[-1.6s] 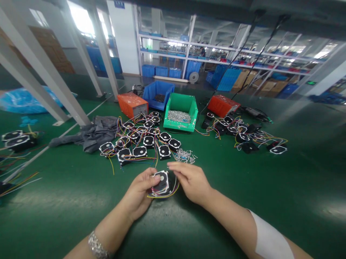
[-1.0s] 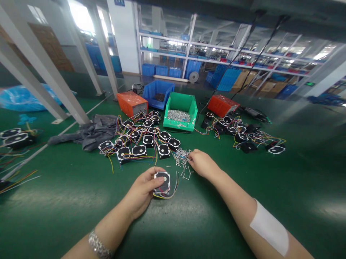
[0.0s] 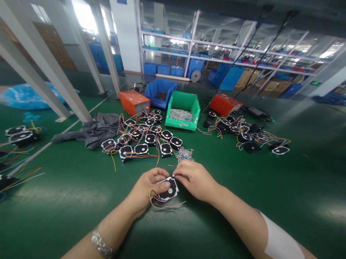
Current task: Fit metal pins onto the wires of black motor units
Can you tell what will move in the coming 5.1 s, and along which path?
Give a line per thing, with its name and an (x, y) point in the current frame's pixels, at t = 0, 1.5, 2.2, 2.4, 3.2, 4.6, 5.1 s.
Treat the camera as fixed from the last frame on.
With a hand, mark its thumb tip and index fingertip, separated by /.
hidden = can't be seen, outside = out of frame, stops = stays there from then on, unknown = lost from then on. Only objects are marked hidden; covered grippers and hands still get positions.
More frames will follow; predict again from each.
black motor unit with wires: (168, 189) (169, 198) (150, 167) (150, 166) (144, 153) stops
black motor unit with wires: (208, 122) (208, 122) (208, 122) (208, 122) (215, 116) (164, 178) (164, 178)
left hand: (172, 184)/(168, 176) (175, 194)/(173, 173) (140, 160)/(142, 155) (166, 187)/(170, 180) (161, 169)/(160, 158) (165, 169)/(167, 170) (165, 169)/(167, 170)
right hand: (176, 175)/(173, 178) (175, 176)/(170, 176) (209, 139)/(206, 136) (214, 124)/(211, 123) (217, 118)/(220, 113) (176, 170)/(175, 174) (169, 173)/(170, 178)

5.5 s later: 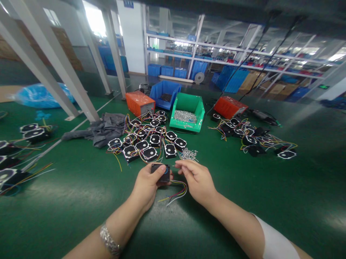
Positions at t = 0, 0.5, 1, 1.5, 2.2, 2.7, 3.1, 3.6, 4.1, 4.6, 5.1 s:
black motor unit with wires: (161, 174) (162, 174) (169, 171) (164, 168) (167, 169) (169, 173) (171, 175) (175, 181) (173, 180) (172, 190) (173, 192)
left hand: (166, 165)/(166, 166) (160, 161)/(165, 166) (168, 179)/(166, 165) (169, 174)/(160, 164) (172, 177)/(165, 160) (170, 174)/(168, 164) (171, 176)/(170, 165) (175, 183)/(175, 169) (174, 180)/(174, 168) (176, 185)/(177, 167) (177, 187)/(177, 169)
right hand: (183, 166)/(175, 165) (184, 164)/(182, 166) (183, 168)/(181, 171) (178, 177)/(172, 167) (202, 175)/(195, 172) (197, 172)/(193, 175) (182, 171)/(183, 171) (184, 175)/(186, 174) (192, 176)/(190, 178) (183, 173)/(181, 175) (181, 176)/(178, 178)

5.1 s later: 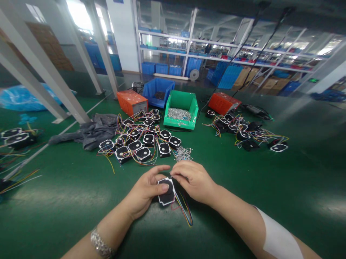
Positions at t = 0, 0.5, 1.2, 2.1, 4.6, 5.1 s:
black motor unit with wires: (166, 191) (164, 185) (170, 202) (168, 201) (190, 138) (190, 138)
left hand: (169, 187)/(170, 168) (166, 179)/(160, 173) (177, 199)/(175, 173) (173, 190)/(171, 167) unknown
right hand: (174, 175)/(170, 178) (187, 172)/(187, 174) (170, 184)/(168, 178) (172, 209)/(159, 190) unknown

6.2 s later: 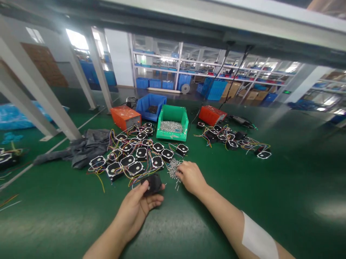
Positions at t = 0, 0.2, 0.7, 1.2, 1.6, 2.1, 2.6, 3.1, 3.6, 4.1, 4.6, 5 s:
left hand: (151, 182)/(158, 182) (151, 183)/(160, 183) (153, 184)/(161, 184) (155, 186)/(163, 187) (152, 182)/(158, 184) (152, 183)/(157, 182) (148, 181)/(151, 182) (152, 184)/(154, 181) (153, 188)/(154, 181) (158, 196)/(157, 185) (158, 195)/(156, 184) (156, 194)/(152, 180)
right hand: (177, 173)/(178, 173) (177, 171)/(179, 173) (178, 169)/(178, 173) (160, 185)/(162, 191) (171, 169)/(169, 167) (168, 173)/(165, 163) (183, 172)/(175, 171) (175, 185)/(173, 187) (173, 176)/(170, 175) (165, 185)/(167, 181) (166, 185)/(162, 188) (166, 179)/(169, 176)

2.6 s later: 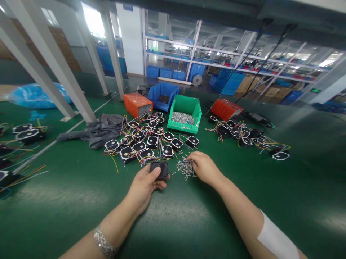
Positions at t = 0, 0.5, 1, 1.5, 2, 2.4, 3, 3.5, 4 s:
black motor unit with wires: (159, 170) (162, 172) (167, 174) (167, 173) (167, 173) (167, 174) (170, 177) (167, 174) (174, 187)
left hand: (161, 168)/(164, 169) (165, 170)/(166, 169) (167, 175)/(167, 169) (171, 183)/(170, 172) (170, 182)/(169, 172) (169, 181)/(165, 167) (171, 186)/(168, 166) (167, 180)/(166, 162) (171, 184)/(171, 174)
right hand: (193, 163)/(186, 162) (185, 175)/(183, 176) (183, 166)/(181, 165) (177, 174)/(179, 170) (178, 173)/(174, 176) (179, 168)/(181, 165) (179, 169)/(180, 168) (181, 167)/(179, 164) (181, 169)/(183, 169)

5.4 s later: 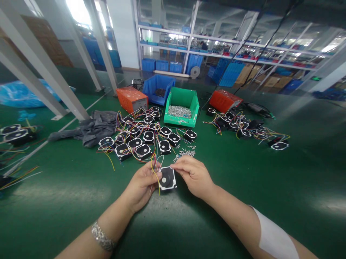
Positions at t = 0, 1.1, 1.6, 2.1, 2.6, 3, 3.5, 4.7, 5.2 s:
black motor unit with wires: (167, 178) (169, 195) (157, 172) (156, 166) (158, 150) stops
black motor unit with wires: (245, 133) (245, 133) (245, 133) (248, 130) (243, 140) (191, 171) (136, 175) (150, 171) (148, 170)
left hand: (164, 174)/(162, 167) (170, 186)/(165, 173) (154, 167)/(149, 166) (165, 184)/(171, 176) (166, 183)/(169, 165) (163, 171)/(177, 175) (155, 163)/(155, 161) (148, 158)/(156, 162) (147, 156)/(155, 162)
right hand: (177, 167)/(170, 167) (174, 178)/(162, 185) (211, 140)/(209, 136) (240, 134)/(252, 126) (237, 140)/(242, 137) (189, 177)/(191, 160) (185, 162)/(190, 149) (187, 152)/(191, 152) (180, 148)/(180, 152)

